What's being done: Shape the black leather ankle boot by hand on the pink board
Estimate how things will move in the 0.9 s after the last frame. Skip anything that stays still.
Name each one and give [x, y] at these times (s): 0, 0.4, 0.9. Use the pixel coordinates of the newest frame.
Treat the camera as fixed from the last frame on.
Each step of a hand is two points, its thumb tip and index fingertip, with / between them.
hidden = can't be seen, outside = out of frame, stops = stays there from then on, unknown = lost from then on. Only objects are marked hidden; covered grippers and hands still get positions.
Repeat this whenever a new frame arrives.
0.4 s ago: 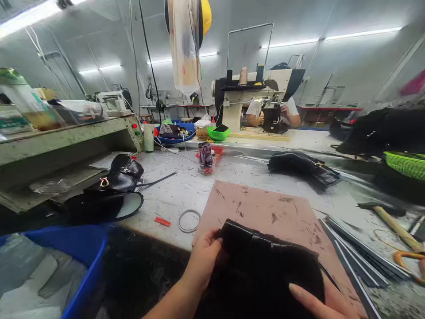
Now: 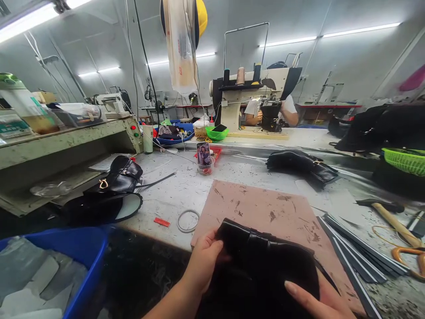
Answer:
left hand: [229, 241]/[231, 231] [232, 226]/[233, 229] [253, 241]/[249, 243]

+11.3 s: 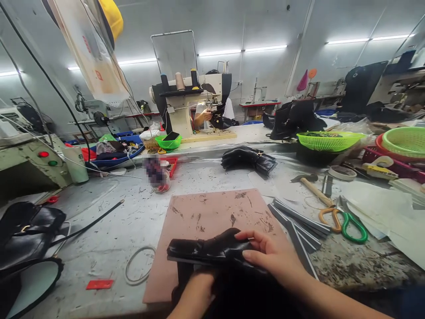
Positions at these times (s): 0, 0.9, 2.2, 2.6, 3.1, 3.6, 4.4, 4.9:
black leather ankle boot: [226, 270] [238, 315] outside outside [258, 315] [251, 306] [253, 307] outside
left hand: [227, 254]/[225, 253] [237, 315]/[230, 318] outside/[228, 268] outside outside/[235, 286] [236, 285]/[234, 253] [240, 295]/[233, 282] outside
right hand: [240, 254]/[235, 240] outside outside outside [261, 287]/[290, 293] [270, 272]/[290, 287] [270, 273]/[294, 285] [262, 285]/[289, 299]

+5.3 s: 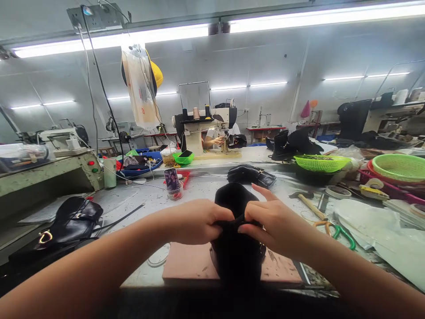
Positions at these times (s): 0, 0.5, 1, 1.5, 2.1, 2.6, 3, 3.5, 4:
black leather ankle boot: [238, 241] [254, 248] [259, 254] [252, 255] [241, 261] [241, 268] [252, 258] [253, 258] [253, 253]
left hand: [221, 236]/[225, 240] [240, 236]/[237, 240] [238, 236]/[234, 240] [220, 249]/[242, 248] [217, 257]/[241, 254] [231, 250]/[230, 246] [247, 232]/[241, 230] [248, 226]/[255, 222] [246, 222]/[252, 216]
right hand: [241, 222]/[255, 231] [256, 230]/[275, 236] [256, 237]/[268, 242] [244, 239]/[258, 239] [251, 235]/[265, 244] [265, 238]/[284, 245] [260, 235]/[275, 234] [260, 213]/[272, 220] [257, 212]/[269, 216]

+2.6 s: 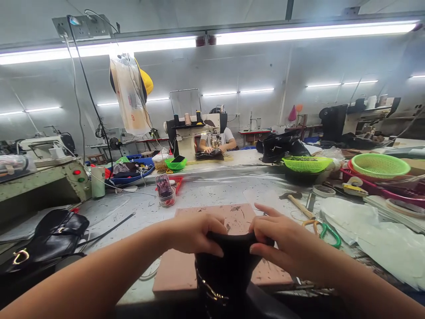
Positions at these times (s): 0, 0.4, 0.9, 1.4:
black leather ankle boot: [229, 276] [240, 265] [242, 264] [242, 259]
left hand: [220, 258]/[219, 254] [235, 238]/[229, 237] [236, 232]/[243, 227] [235, 227]/[241, 222]
right hand: [253, 243]/[270, 249] [248, 240]/[262, 239] [248, 218]/[259, 224] [246, 217]/[257, 221]

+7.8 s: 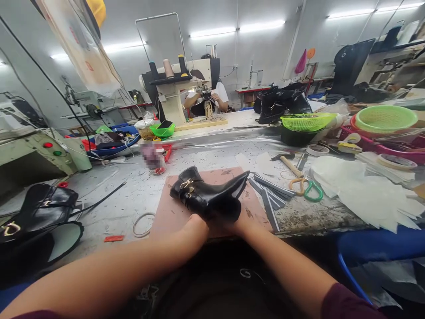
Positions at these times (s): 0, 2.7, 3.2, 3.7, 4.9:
black leather ankle boot: [209, 197] hidden hidden [202, 203] [208, 194]

